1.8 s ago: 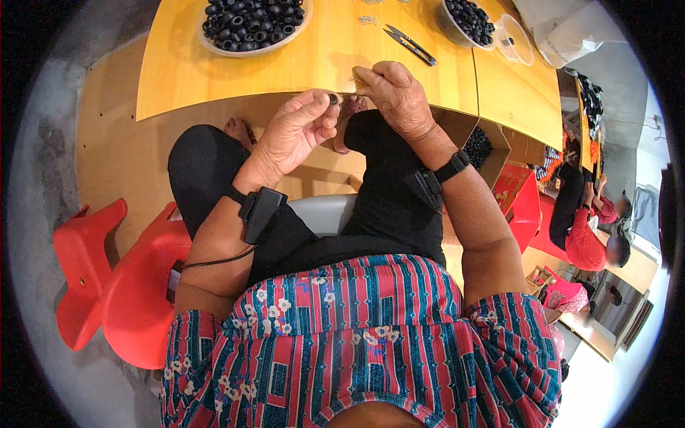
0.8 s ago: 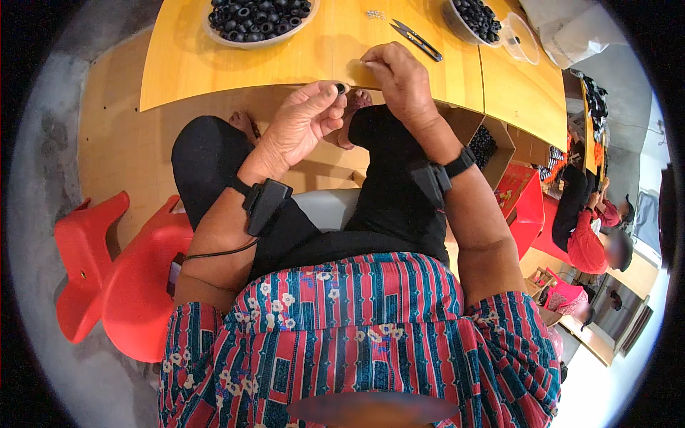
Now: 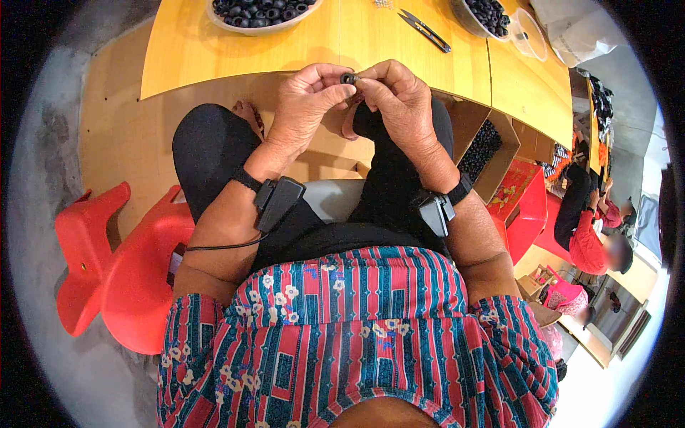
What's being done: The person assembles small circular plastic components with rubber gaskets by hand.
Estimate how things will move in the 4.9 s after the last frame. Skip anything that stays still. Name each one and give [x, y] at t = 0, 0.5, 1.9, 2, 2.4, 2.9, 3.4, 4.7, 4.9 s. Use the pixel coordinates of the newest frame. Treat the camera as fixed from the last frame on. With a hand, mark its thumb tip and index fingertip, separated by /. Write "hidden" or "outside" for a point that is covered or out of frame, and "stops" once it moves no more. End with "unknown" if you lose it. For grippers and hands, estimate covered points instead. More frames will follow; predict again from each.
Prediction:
left hand: [349, 88]/[350, 75] [352, 91]/[355, 81] [337, 84]/[352, 86] [335, 83]/[351, 84] [334, 81]/[351, 83] [338, 83]/[353, 84] [349, 89]/[358, 80] [357, 92]/[360, 82] [360, 93]/[363, 83]
right hand: [363, 85]/[365, 86] [370, 79]/[370, 81] [384, 78]/[377, 79] [387, 78]/[377, 75] [379, 82]/[372, 71] [380, 82]/[373, 72] [377, 87]/[370, 77] [378, 89]/[374, 77] [385, 81]/[385, 68]

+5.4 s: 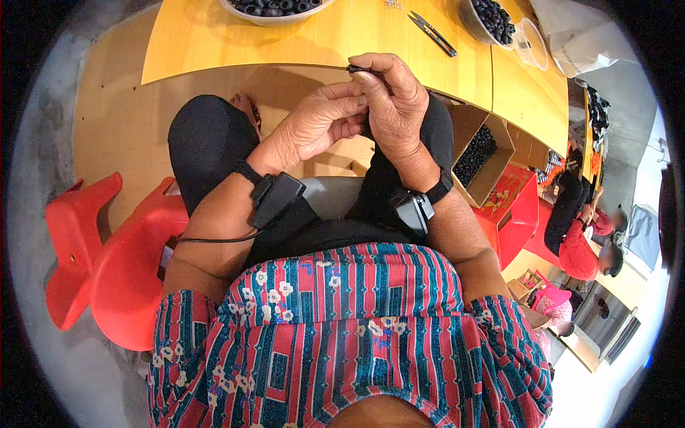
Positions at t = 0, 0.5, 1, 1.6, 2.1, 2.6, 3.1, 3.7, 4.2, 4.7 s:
small black plastic insert: [356, 70] [356, 72] [348, 83] [378, 71] [367, 77] stops
left hand: [357, 97]/[370, 95] [354, 105]/[368, 105] [356, 104]/[369, 98] [346, 89]/[357, 79] [339, 80]/[352, 73] stops
right hand: [359, 75]/[359, 66] [359, 78]/[354, 67] [356, 87]/[348, 80] [383, 74]/[379, 62] [375, 79]/[368, 71] [372, 81]/[370, 69] [371, 79]/[368, 70] [372, 82]/[370, 72] stops

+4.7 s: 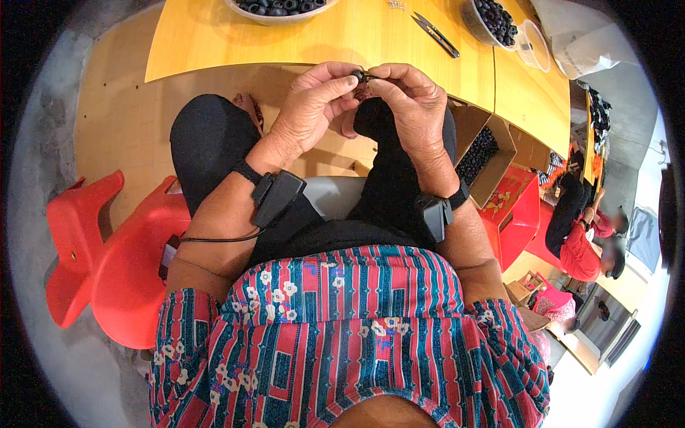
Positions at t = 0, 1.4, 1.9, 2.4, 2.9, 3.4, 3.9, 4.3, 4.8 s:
round black plastic housing: [358, 76] [361, 80] [357, 88] [346, 70] [356, 59] [359, 53] [365, 44] [369, 53] [362, 43]
small black plastic insert: [369, 78] [370, 81] [364, 87] [356, 69] [366, 57] [368, 52] [372, 52] [376, 51] [372, 44]
left hand: [348, 79]/[357, 73] [353, 83]/[360, 76] [348, 90]/[356, 84] [338, 72]/[344, 64] [346, 62]/[352, 53] [345, 53]/[356, 47] [353, 43]/[364, 43] [355, 47]/[363, 48] [355, 45]/[361, 40]
right hand: [373, 84]/[374, 76] [375, 87]/[377, 81] [371, 91]/[374, 88] [364, 75]/[360, 64] [372, 66]/[371, 52] [377, 61]/[377, 51] [381, 51]/[384, 47] [381, 56]/[385, 48] [381, 49]/[384, 35]

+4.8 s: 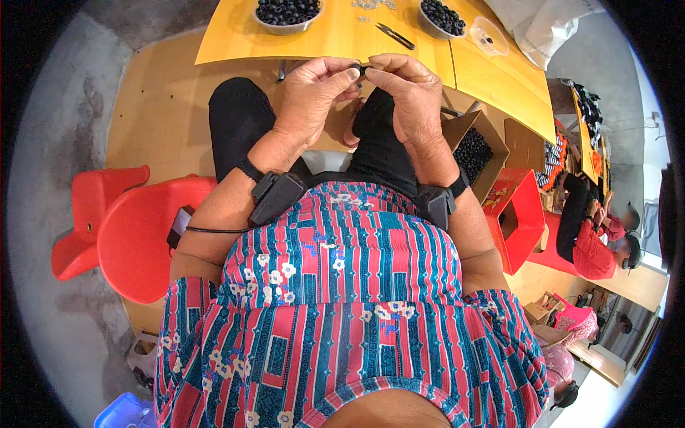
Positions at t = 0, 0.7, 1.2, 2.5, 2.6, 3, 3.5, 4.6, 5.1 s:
right hand: [372, 73]/[373, 60] [368, 79]/[367, 69] [366, 73]/[368, 64] [363, 80]/[363, 70] [365, 79]/[363, 70] [368, 71]/[363, 63] [367, 73]/[362, 70] [361, 73]/[352, 66] [363, 74]/[361, 66]

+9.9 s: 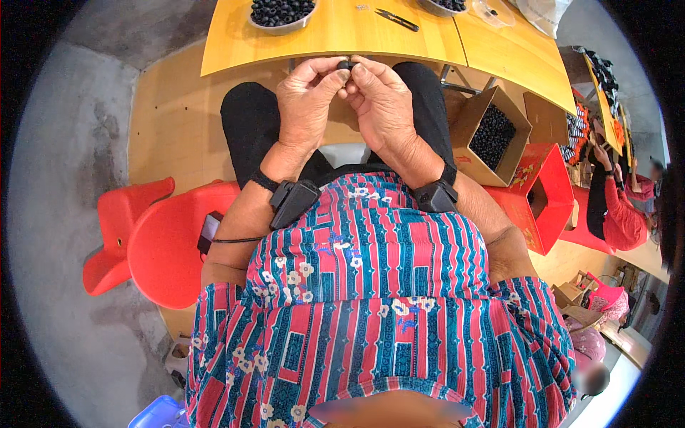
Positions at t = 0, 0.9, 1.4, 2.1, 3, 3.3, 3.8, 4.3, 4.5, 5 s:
round black plastic housing: [344, 66] [345, 67] [345, 67] [345, 69] [350, 73] stops
small black plastic insert: [351, 65] [355, 67] [354, 67] [353, 69] [358, 72] [358, 75] [362, 76] [359, 74] [359, 76] hidden
right hand: [360, 70]/[353, 63] [362, 71]/[360, 70] [358, 72]/[360, 73] [359, 72]/[357, 74] [362, 74]/[364, 77] [366, 75]/[361, 75] [370, 74]/[361, 80] [363, 79]/[366, 78] stops

